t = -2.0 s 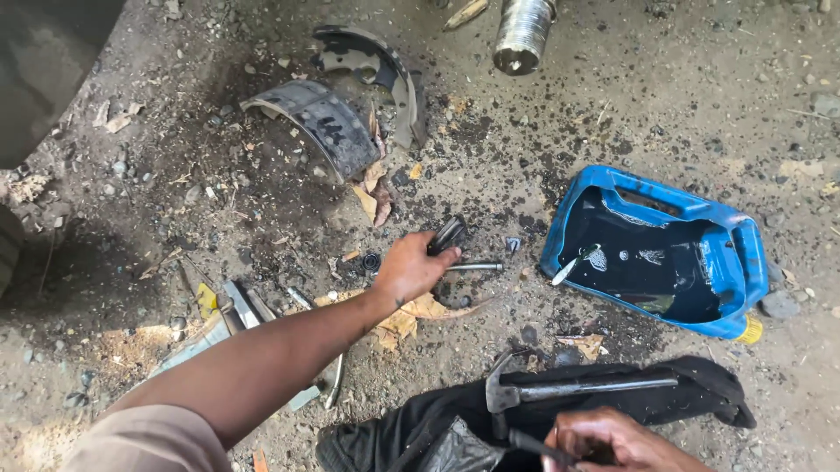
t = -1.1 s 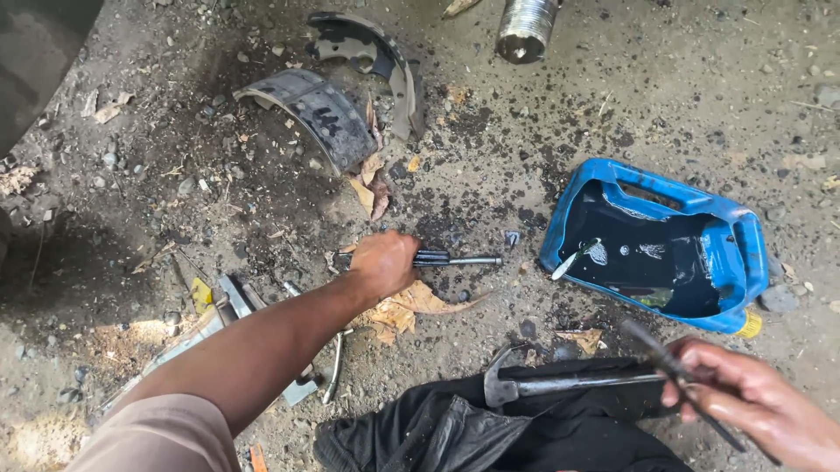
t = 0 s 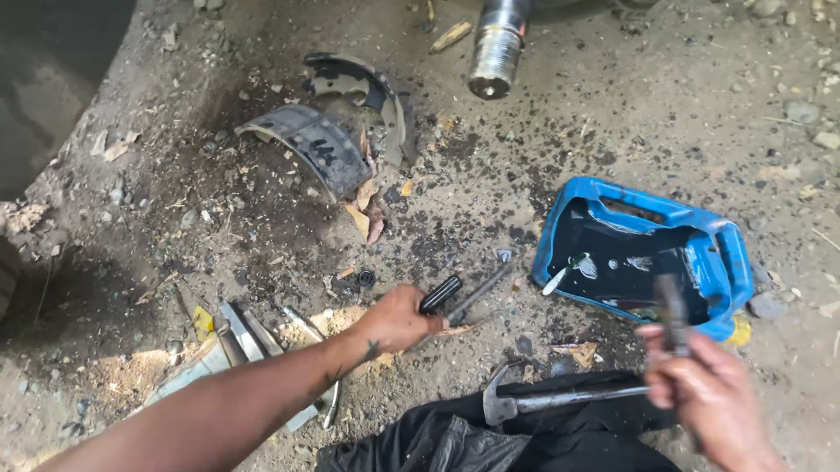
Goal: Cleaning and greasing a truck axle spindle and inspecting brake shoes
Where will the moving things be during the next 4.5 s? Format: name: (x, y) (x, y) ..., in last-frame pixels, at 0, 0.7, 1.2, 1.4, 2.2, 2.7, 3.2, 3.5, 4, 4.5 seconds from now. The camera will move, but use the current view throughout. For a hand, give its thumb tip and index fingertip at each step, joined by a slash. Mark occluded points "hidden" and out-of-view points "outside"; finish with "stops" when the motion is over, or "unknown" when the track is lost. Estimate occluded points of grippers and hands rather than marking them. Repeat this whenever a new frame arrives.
black-handled screwdriver: (440, 295) (523, 314) (490, 292) (469, 311) (525, 273) (589, 368) (589, 387) (578, 388) (570, 374) (589, 359)
metal pliers: (673, 321) (601, 370) (566, 247) (605, 144) (583, 375) (595, 376) (604, 376) (590, 375) (583, 364) (597, 383)
straight steel socket extension: (478, 294) (528, 305) (552, 253) (573, 136) (538, 326) (573, 377) hidden hidden hidden (570, 383)
bent chrome wrench: (322, 341) (322, 341) (322, 341) (322, 341) (322, 341) (322, 341) (324, 338) (321, 334) (326, 345) (511, 399)
left hand: (451, 325)/(432, 333) (560, 351)/(543, 349) (512, 304)/(513, 322) (494, 319)/(489, 343) (549, 304)/(550, 283) (392, 303)/(417, 300) (351, 357)/(330, 360) (340, 348)/(331, 356) (343, 366)/(334, 362) (468, 372)/(462, 372)
right hand: (671, 366)/(658, 333) (573, 386)/(571, 380) (544, 227)/(536, 247) (591, 113)/(570, 129) (567, 378)/(559, 404) (565, 400)/(552, 386) (576, 409)/(573, 400) (565, 408)/(561, 401) (559, 399)/(555, 393) (579, 369)/(557, 371)

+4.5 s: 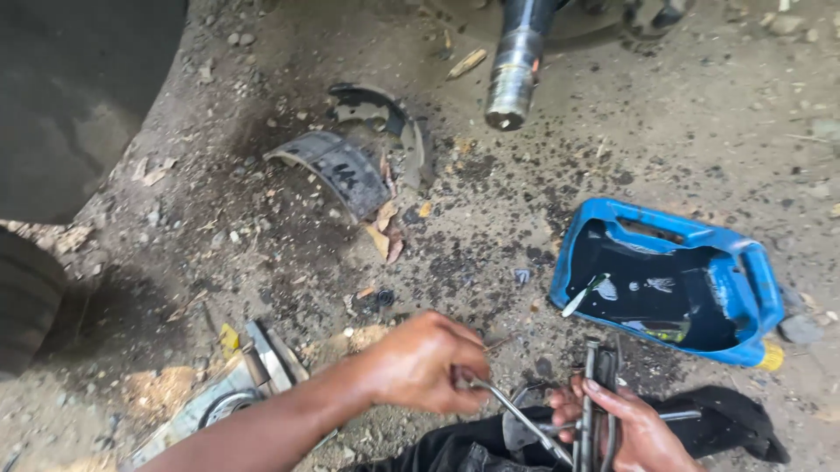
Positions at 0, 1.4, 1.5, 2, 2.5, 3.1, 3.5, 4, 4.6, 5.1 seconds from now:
black-handled screwdriver: (605, 375) hidden hidden (612, 390) (617, 412) (655, 380) (660, 344) (794, 401) (744, 418) (771, 408)
metal pliers: (614, 400) (579, 419) (578, 420) hidden hidden hidden hidden hidden hidden hidden
straight steel socket extension: (587, 400) hidden hidden (593, 371) (612, 388) (642, 370) hidden hidden hidden (733, 420)
bent chrome wrench: (520, 417) hidden hidden (642, 470) outside (640, 458) (552, 442) hidden hidden hidden
flat L-shaped steel bar: (274, 368) (277, 364) (281, 355) (338, 347) (366, 329) (425, 300) (613, 405) (675, 437) (664, 445) (688, 416)
claw hammer: (587, 425) (587, 425) (587, 425) (587, 425) (587, 425) (587, 425) (587, 425) (587, 425) (582, 410) (597, 392)
left hand: (478, 389)/(472, 388) (298, 374)/(279, 374) (300, 364)/(279, 364) (321, 344)/(322, 354) (374, 365)/(388, 339) (413, 326)/(409, 296) (603, 356)/(604, 356) (481, 387)/(489, 394) (528, 416)/(533, 410) (546, 425)/(543, 416)

